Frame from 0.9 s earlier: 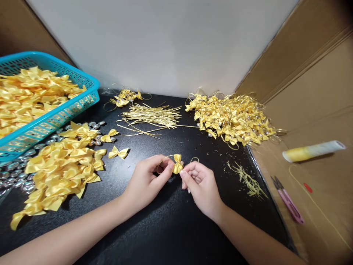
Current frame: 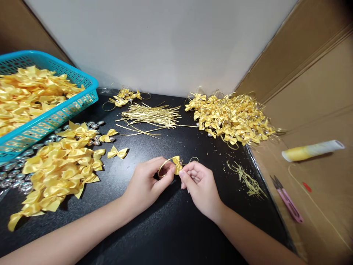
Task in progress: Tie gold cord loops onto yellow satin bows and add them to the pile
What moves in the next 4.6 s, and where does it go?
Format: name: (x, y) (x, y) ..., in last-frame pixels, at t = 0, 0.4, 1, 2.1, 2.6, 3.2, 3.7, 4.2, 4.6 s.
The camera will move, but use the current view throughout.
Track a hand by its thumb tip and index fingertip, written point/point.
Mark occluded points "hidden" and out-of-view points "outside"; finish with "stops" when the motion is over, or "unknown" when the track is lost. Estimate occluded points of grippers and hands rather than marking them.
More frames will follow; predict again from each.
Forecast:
left hand: (173, 169)/(172, 177) (175, 171)/(174, 178) (175, 174)/(177, 180) (174, 170)/(175, 173) (175, 171)/(175, 170) (173, 170)/(175, 168) (173, 170)/(173, 168) (173, 164)/(171, 165) (173, 162)/(173, 166)

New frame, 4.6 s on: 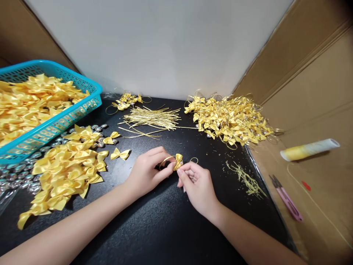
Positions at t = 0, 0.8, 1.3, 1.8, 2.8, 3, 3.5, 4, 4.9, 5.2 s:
left hand: (173, 162)/(174, 167) (173, 164)/(170, 172) (173, 164)/(173, 171) (174, 166)/(171, 174) (173, 165)/(173, 172) (173, 165)/(173, 172) (175, 168)/(173, 175) (179, 167)/(178, 173) (178, 164)/(177, 171) (179, 168)/(178, 173)

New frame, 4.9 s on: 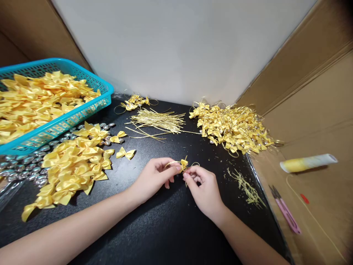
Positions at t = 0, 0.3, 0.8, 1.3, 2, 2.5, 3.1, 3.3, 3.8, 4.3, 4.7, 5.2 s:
yellow satin bow: (184, 164) (184, 166) (184, 168) (183, 166) (182, 164) (182, 165) (182, 165) (181, 165) (181, 166) (180, 166) (179, 169) (177, 173)
thin gold cord: (195, 163) (195, 163) (192, 162) (190, 164) (190, 165) (187, 166) (206, 164) (208, 162) (241, 163) (242, 161) (251, 170) (254, 175)
left hand: (182, 168)/(180, 174) (183, 171)/(181, 176) (182, 173)/(177, 179) (182, 173)/(177, 177) (178, 171)/(174, 176) (181, 175)/(175, 182) (177, 172)/(176, 175) (177, 172)/(175, 175) (178, 172)/(174, 176) (178, 171)/(174, 175) (180, 170)/(174, 168) (175, 176)/(181, 173)
right hand: (185, 174)/(183, 179) (186, 176)/(184, 181) (189, 174)/(183, 179) (182, 177)/(183, 174) (194, 168)/(191, 167) (185, 171)/(182, 173) (249, 158)/(247, 161) (244, 157)/(245, 154) (327, 155)/outside unknown

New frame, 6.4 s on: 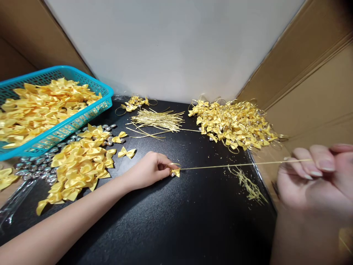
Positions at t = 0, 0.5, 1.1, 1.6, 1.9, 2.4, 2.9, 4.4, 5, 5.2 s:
yellow satin bow: (175, 172) (175, 170) (178, 171) (183, 177) (189, 185) (182, 173) (185, 167) (185, 158) (182, 155) (181, 153)
thin gold cord: (240, 165) (240, 163) (246, 167) (234, 184) (232, 130) (225, 136) (219, 131) (190, 137) (189, 139) (192, 140)
left hand: (173, 171)/(179, 172) (174, 169)/(177, 170) (174, 170)/(178, 176) (227, 185)/(224, 160) (230, 134)/(219, 152) (202, 143)/(196, 156) (194, 132)/(196, 142) (190, 133)/(191, 149) (188, 140)/(188, 155) (187, 141)/(195, 151)
right hand: (343, 152)/(341, 152) (340, 153)/(338, 151) outside (293, 114)/(280, 116) (243, 110)/(244, 112) (274, 107)/(274, 111) (255, 114)/(255, 116) (192, 135)/(186, 131) (192, 140)/(191, 143) (199, 141)/(199, 145)

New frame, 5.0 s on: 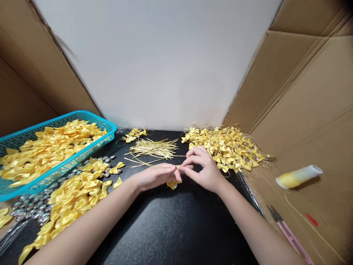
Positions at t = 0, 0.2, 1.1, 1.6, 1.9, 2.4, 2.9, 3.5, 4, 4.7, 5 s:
yellow satin bow: (173, 183) (171, 182) (170, 179) (169, 180) (169, 180) (165, 178) (163, 178) (166, 178) (168, 178) stops
thin gold cord: (179, 167) (181, 168) (181, 171) (183, 170) (186, 181) (169, 173) (169, 173) (169, 173) (177, 179) (177, 178) (179, 175)
left hand: (177, 168)/(179, 183) (177, 170)/(185, 178) (159, 194)/(166, 181) (161, 177)/(158, 183) (164, 177)/(163, 179) (165, 175)/(164, 177) (165, 168)/(168, 171) (164, 174)/(166, 174) (167, 174)/(167, 171) (168, 173)/(171, 171) (170, 175)/(169, 179)
right hand: (183, 167)/(181, 171) (188, 168)/(188, 172) (195, 169)/(194, 174) (200, 169)/(198, 173) (203, 185)/(201, 187) (170, 179)/(168, 177) (166, 179)/(166, 177) (171, 176)/(172, 179) (175, 171)/(175, 175) (175, 171)/(175, 174) (178, 168)/(179, 171)

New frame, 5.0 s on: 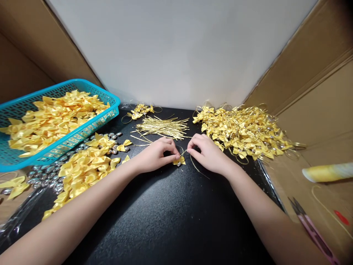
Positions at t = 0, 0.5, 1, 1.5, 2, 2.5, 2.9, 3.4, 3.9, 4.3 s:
thin gold cord: (190, 158) (193, 149) (194, 149) (192, 152) (190, 155) (191, 153) (192, 152) (193, 155) (192, 156) (184, 157)
left hand: (180, 157)/(179, 160) (173, 157)/(177, 157) (186, 156)/(188, 152) (186, 157)/(183, 153) (186, 156)/(185, 155) (186, 157)/(186, 153) (185, 162)/(186, 156) (185, 160)/(187, 155) (184, 163)/(185, 155) (184, 160)/(180, 153)
right hand: (189, 149)/(190, 153) (198, 146)/(199, 150) (198, 147)/(200, 151) (189, 156)/(188, 153) (191, 154)/(191, 157) (193, 152)/(194, 155) (197, 149)/(199, 152) (199, 152)/(200, 155) (196, 154)/(194, 151) (184, 159)/(185, 161)

